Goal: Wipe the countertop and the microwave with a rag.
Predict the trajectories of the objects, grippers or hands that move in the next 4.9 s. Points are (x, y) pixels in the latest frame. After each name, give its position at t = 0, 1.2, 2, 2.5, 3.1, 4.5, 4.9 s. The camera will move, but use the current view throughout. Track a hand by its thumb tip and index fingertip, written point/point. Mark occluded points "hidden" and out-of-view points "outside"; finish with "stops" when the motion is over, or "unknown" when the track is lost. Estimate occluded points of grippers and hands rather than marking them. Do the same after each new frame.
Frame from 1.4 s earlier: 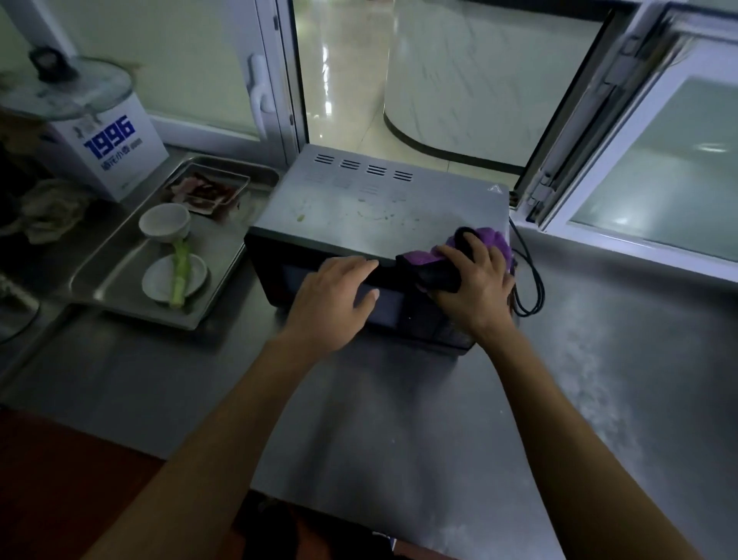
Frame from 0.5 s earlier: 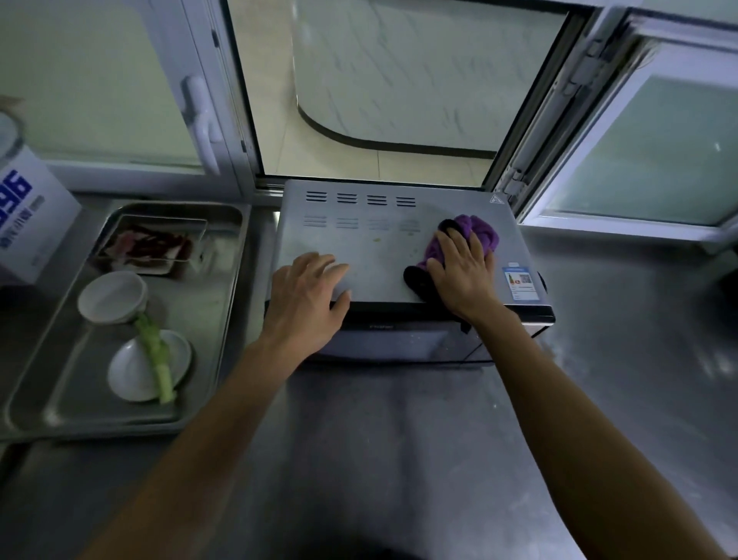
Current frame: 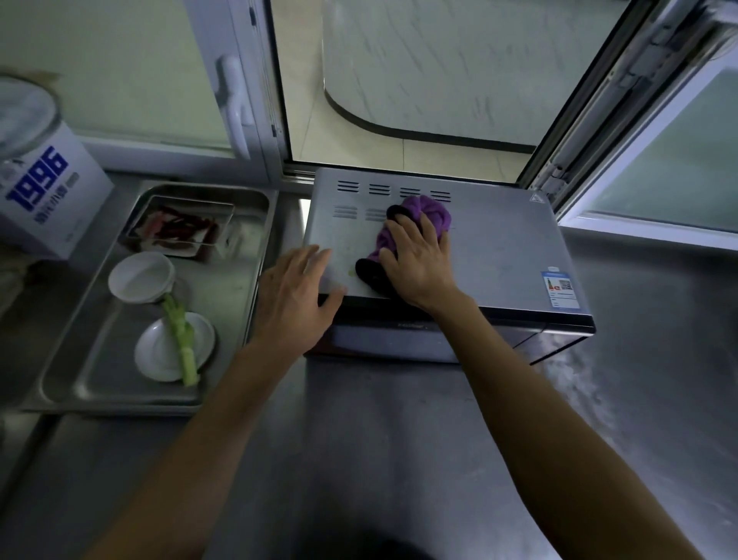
purple and black rag: (406, 237) (530, 269) (467, 238) (345, 222) (367, 235) (564, 311) (533, 327)
left hand: (339, 287)/(323, 255) (463, 311)/(453, 286) (391, 300)/(380, 291) (300, 290)/(292, 274) (330, 293)/(331, 273) (454, 313)/(463, 299) (446, 314)/(462, 299)
right hand: (386, 246)/(390, 219) (511, 280)/(504, 261) (442, 248)/(459, 215) (324, 237)/(329, 220) (363, 255)/(366, 221) (521, 328)/(548, 304) (493, 328)/(540, 326)

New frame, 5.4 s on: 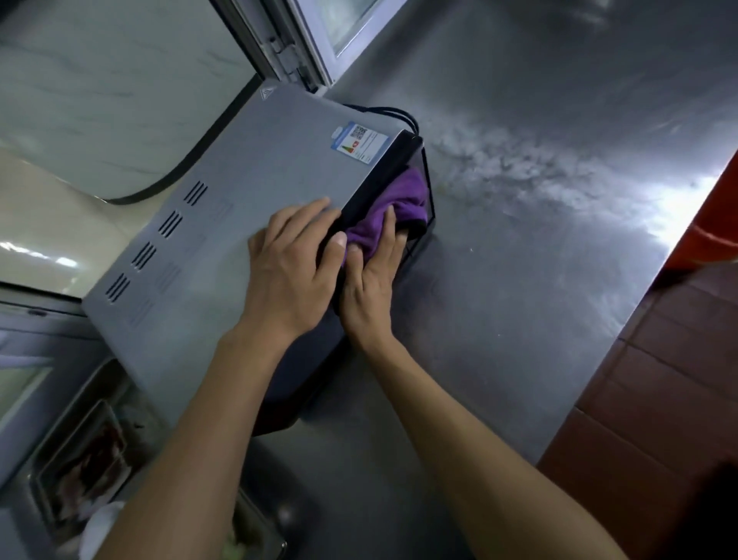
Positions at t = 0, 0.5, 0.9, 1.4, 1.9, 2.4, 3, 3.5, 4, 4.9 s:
purple and black rag: (390, 210) (406, 191) (356, 271) (259, 404) (304, 362) (403, 217) (409, 238) (340, 345) (335, 360) (393, 329)
left hand: (336, 233)/(336, 208) (330, 221)/(338, 202) (274, 274)/(295, 244) (211, 371)/(233, 332) (248, 352)/(256, 313) (337, 256)/(337, 221) (351, 253)/(349, 212) (274, 364)/(284, 322) (271, 422)/(276, 378) (375, 386)/(360, 365)
right hand: (355, 240)/(387, 203) (382, 204)/(414, 179) (322, 292)/(359, 259) (209, 439)/(256, 399) (267, 381)/(312, 346) (378, 222)/(410, 206) (392, 240)/(417, 228) (313, 352)/(344, 335) (301, 369)/(336, 347) (382, 333)/(400, 298)

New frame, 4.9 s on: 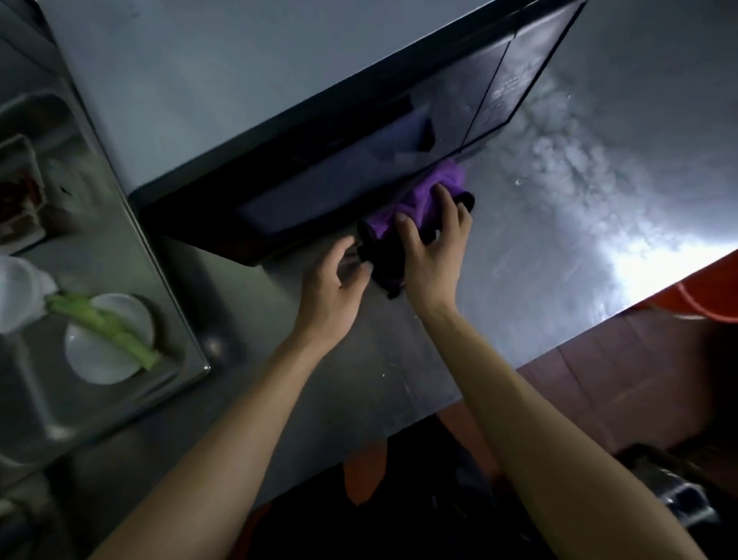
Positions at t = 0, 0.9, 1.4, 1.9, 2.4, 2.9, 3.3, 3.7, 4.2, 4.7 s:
purple and black rag: (413, 217) (389, 245) (341, 246) (296, 268) (357, 238) (448, 187) (479, 169) (438, 234) (325, 305) (400, 326)
left hand: (368, 264)/(359, 238) (367, 275)/(367, 247) (340, 286)/(322, 256) (299, 310)/(281, 281) (364, 289)/(346, 252) (448, 234)/(434, 194) (481, 215)/(466, 182) (445, 284)/(428, 255) (329, 355)/(318, 328) (416, 387)/(398, 357)
right hand: (402, 215)/(435, 188) (407, 274)/(399, 250) (362, 275)/(344, 242) (319, 303)/(299, 264) (384, 262)/(360, 229) (478, 207)/(454, 175) (507, 190)/(484, 162) (469, 261)/(447, 233) (362, 331)/(332, 306) (446, 352)/(411, 328)

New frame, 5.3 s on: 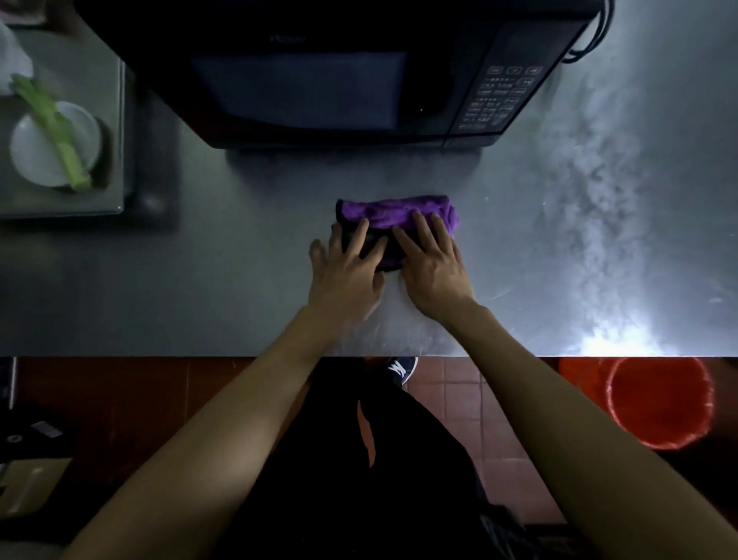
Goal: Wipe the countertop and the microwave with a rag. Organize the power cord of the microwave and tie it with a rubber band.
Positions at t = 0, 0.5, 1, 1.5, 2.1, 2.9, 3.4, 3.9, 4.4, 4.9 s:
purple and black rag: (394, 224) (410, 178) (459, 218) (484, 248) (614, 271) outside outside outside outside outside
left hand: (374, 278)/(376, 244) (374, 201)/(386, 180) (440, 244)/(454, 225) (476, 276)/(493, 236) (636, 288)/(670, 261) outside outside outside outside outside
right hand: (408, 259)/(400, 224) (411, 196)/(407, 169) (474, 242)/(476, 217) (520, 284)/(530, 241) (706, 316)/(706, 286) outside outside outside outside outside

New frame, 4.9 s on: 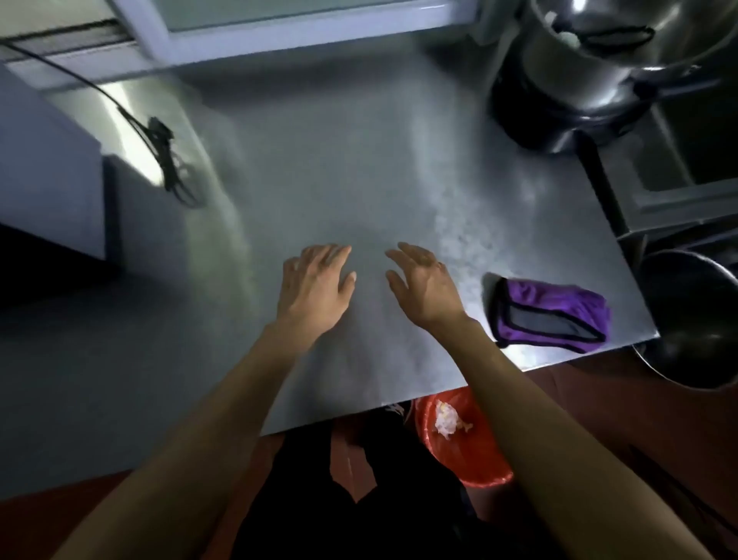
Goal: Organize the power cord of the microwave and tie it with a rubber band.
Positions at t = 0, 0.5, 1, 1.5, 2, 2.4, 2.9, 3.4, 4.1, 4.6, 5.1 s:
black microwave power cord: (159, 148) (159, 148) (159, 148) (139, 122) (138, 134) (121, 142) (125, 142) (148, 136) (143, 158) (119, 120) (115, 91)
left hand: (348, 275)/(342, 251) (184, 241)/(176, 221) (151, 183)/(150, 172) (156, 149)/(162, 154) (139, 168)/(144, 158) (117, 177)/(122, 163) (106, 174)/(110, 160) (141, 176)/(149, 163) (119, 191)/(131, 177) (94, 142)/(109, 136) (79, 101)/(90, 96)
right hand: (390, 272)/(391, 251) (244, 245)/(247, 228) (206, 207)/(205, 191) (204, 168)/(200, 154) (198, 161)/(191, 135) (173, 171)/(173, 128) (164, 150)/(167, 131) (178, 139)/(193, 123) (198, 158)/(198, 154) (183, 126)/(183, 115) (169, 117)/(171, 97)

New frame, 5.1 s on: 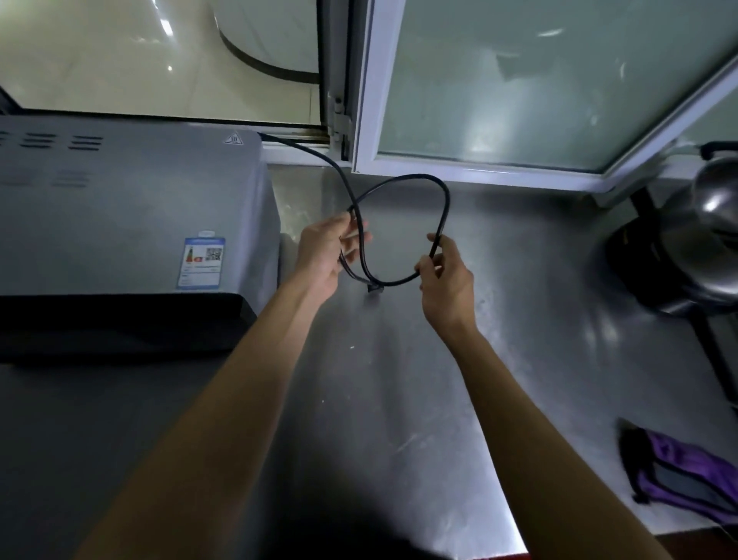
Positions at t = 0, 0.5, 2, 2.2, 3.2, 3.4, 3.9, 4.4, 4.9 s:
black microwave power cord: (369, 214) (376, 200) (343, 210) (340, 208) (353, 219) (352, 219) (387, 231) (411, 207) (418, 201)
left hand: (348, 220)/(359, 219) (360, 211)/(371, 209) (323, 225)/(337, 220) (322, 222)/(337, 217) (334, 219)/(345, 228) (334, 217)/(344, 211) (353, 238)/(349, 194) (397, 242)/(382, 220) (379, 223)/(384, 192)
right hand: (431, 253)/(430, 235) (426, 247)/(427, 240) (360, 303)/(356, 282) (350, 301)/(350, 265) (398, 273)/(397, 270) (400, 271)/(395, 267) (415, 267)/(408, 261) (446, 249)/(435, 246) (439, 244)/(439, 229)

